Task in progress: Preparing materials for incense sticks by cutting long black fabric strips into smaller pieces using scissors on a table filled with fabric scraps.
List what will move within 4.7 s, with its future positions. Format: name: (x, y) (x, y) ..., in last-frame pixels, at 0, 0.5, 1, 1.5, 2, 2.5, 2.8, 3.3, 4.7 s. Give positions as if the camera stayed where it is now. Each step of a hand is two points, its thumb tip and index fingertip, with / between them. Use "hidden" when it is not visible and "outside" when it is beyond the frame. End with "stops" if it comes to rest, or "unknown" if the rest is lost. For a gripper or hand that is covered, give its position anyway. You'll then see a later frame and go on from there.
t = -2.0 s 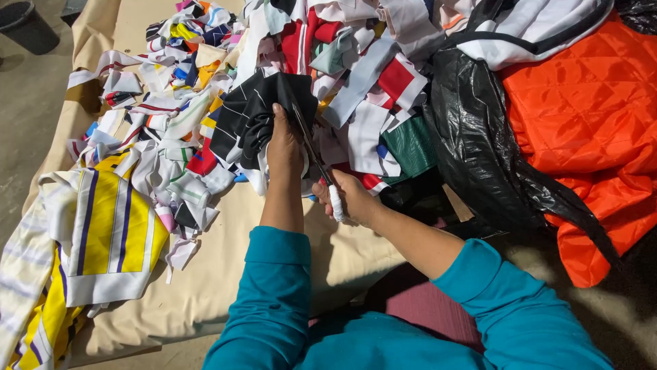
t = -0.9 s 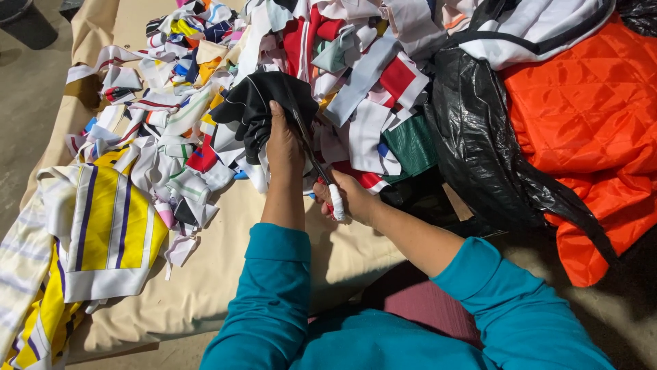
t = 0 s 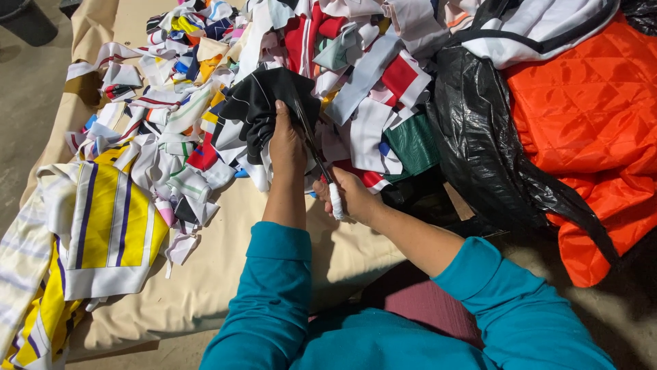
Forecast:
scissors with red and white wrapped handles: (319, 161) (307, 168) (317, 166) (312, 165) (313, 166) (313, 165) (312, 165) (314, 159) (317, 159)
black fabric with white pinstripes: (267, 106) (252, 110) (265, 102) (256, 109) (253, 108) (257, 108) (256, 108) (259, 110) (263, 114)
left hand: (279, 99)/(302, 109) (246, 98)/(263, 91) (275, 115)/(294, 113) (254, 94)/(275, 88) (256, 96)/(276, 86) (264, 97)/(283, 88) (263, 97)/(281, 87) (266, 100)/(281, 90) (279, 104)/(285, 110)
right hand: (309, 183)/(321, 191) (305, 197)/(318, 201) (314, 180)/(317, 194) (306, 193)/(319, 193) (310, 180)/(312, 193) stops

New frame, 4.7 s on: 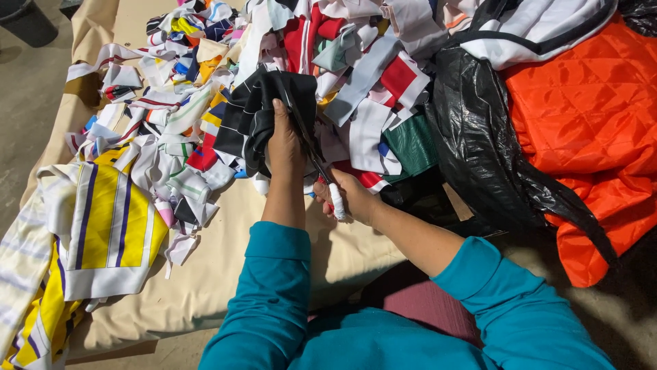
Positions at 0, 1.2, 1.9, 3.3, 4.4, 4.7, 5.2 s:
scissors with red and white wrapped handles: (316, 160) (308, 148) (308, 142) (319, 134) (317, 127) (326, 126) (333, 128)
black fabric with white pinstripes: (263, 115) (250, 106) (256, 103) (262, 113) (266, 120) (266, 120) (249, 96)
left hand: (279, 106)/(284, 111) (253, 89)/(271, 92) (279, 94)/(291, 99) (304, 115)/(304, 110) (450, 329)/(464, 333) (333, 153)/(341, 148) (285, 93)/(290, 121)
right hand: (310, 183)/(319, 193) (303, 172)/(314, 179) (302, 159)/(309, 170) (315, 156)/(326, 166) (319, 142)/(336, 154) (335, 145)/(344, 158) (334, 151)/(339, 156)

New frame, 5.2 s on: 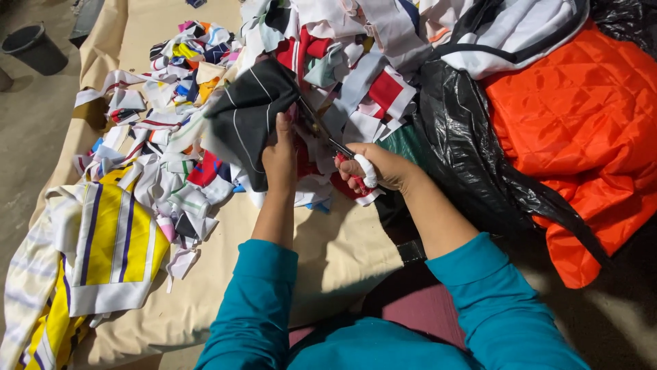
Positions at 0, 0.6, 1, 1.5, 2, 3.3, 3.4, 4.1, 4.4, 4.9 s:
scissors with red and white wrapped handles: (333, 142) (319, 153) (325, 152) (322, 154) (328, 151) (331, 139) (330, 140) (333, 142) (325, 146) (323, 154)
black fabric with white pinstripes: (249, 115) (260, 117) (260, 125) (255, 128) (254, 129) (272, 117) (271, 117) (268, 119) (264, 119) (263, 130)
left hand: (283, 111)/(291, 137) (269, 115)/(276, 111) (292, 124)/(291, 118) (261, 117)/(266, 113) (265, 122)/(275, 130) (307, 131)/(298, 119) (310, 137)/(303, 126) (291, 121)/(300, 142) (257, 117)/(281, 137) (263, 120)/(290, 137)
right hand: (334, 165)/(340, 169) (318, 177)/(326, 179) (325, 172)/(331, 175) (325, 188)/(332, 176) (343, 184)/(343, 173) (334, 172)/(345, 159) (334, 172)/(343, 158) (332, 172)/(338, 159) (332, 180)/(336, 168) (338, 186)/(340, 177)

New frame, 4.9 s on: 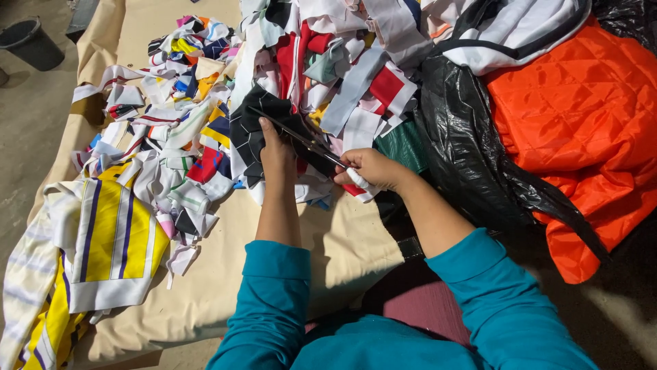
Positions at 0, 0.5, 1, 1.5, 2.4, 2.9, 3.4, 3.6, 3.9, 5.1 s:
scissors with red and white wrapped handles: (320, 150) (324, 164) (333, 144) (315, 173) (311, 164) stops
black fabric with white pinstripes: (261, 125) (254, 122) (267, 126) (245, 121) (256, 132) (261, 132) stops
left hand: (261, 116)/(288, 133) (229, 122)/(257, 141) (247, 100)/(266, 109) (215, 125)/(226, 102) (260, 122)/(284, 120) (267, 125)/(293, 123) (269, 127)/(295, 124) (268, 126)/(296, 121) (231, 116)/(266, 103) (251, 115)/(273, 102)
right hand: (336, 182)/(338, 174) (349, 189)/(353, 184) (344, 160)/(344, 173) (344, 189)/(334, 207) (318, 181)/(320, 192) (314, 181)/(319, 190) (311, 182)/(319, 189) (310, 186)/(319, 191) (311, 196)/(322, 196) (311, 194)/(321, 197)

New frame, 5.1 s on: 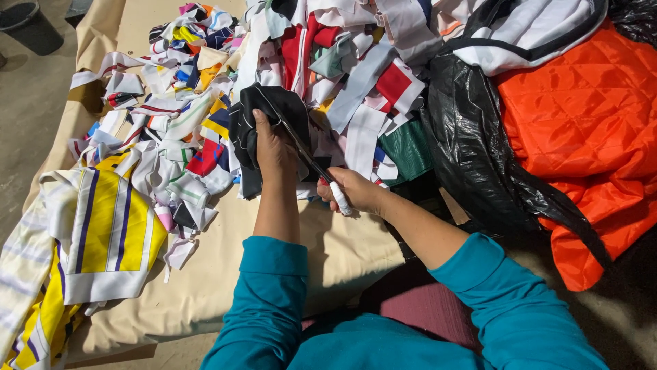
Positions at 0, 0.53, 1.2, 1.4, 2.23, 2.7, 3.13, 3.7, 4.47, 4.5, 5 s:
left hand: (254, 108)/(277, 96) (261, 114)/(283, 99) (271, 106)/(304, 110) (267, 102)/(302, 113) (287, 113)/(298, 122) (278, 121)/(294, 118) (287, 111)/(304, 114) (263, 105)/(286, 103) (278, 119)/(301, 117) (278, 120)/(301, 119) (269, 98)/(290, 106)

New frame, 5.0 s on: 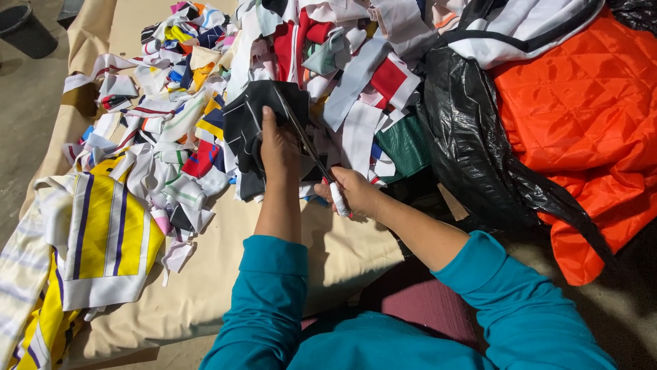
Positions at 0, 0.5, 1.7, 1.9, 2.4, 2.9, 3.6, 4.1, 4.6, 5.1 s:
scissors with red and white wrapped handles: (314, 156) (307, 166) (307, 162) (307, 168) (314, 161) (311, 158) (309, 161) (310, 159) (311, 164) (311, 158)
left hand: (262, 97)/(284, 105) (257, 106)/(281, 98) (245, 109)/(266, 99) (246, 105)/(265, 95) (267, 113)/(296, 108) (265, 111)/(298, 105) (261, 106)/(281, 106) (265, 115)/(284, 112) (264, 124)/(282, 120) (264, 103)/(291, 119)
right hand: (313, 187)/(324, 190) (309, 194)/(317, 198) (311, 197)/(322, 197) (307, 201)/(319, 202) (310, 184)/(320, 189) (310, 184)/(320, 189) (309, 190)/(317, 196) (309, 187)/(322, 193) (308, 193)/(321, 195) (312, 188)/(321, 193)

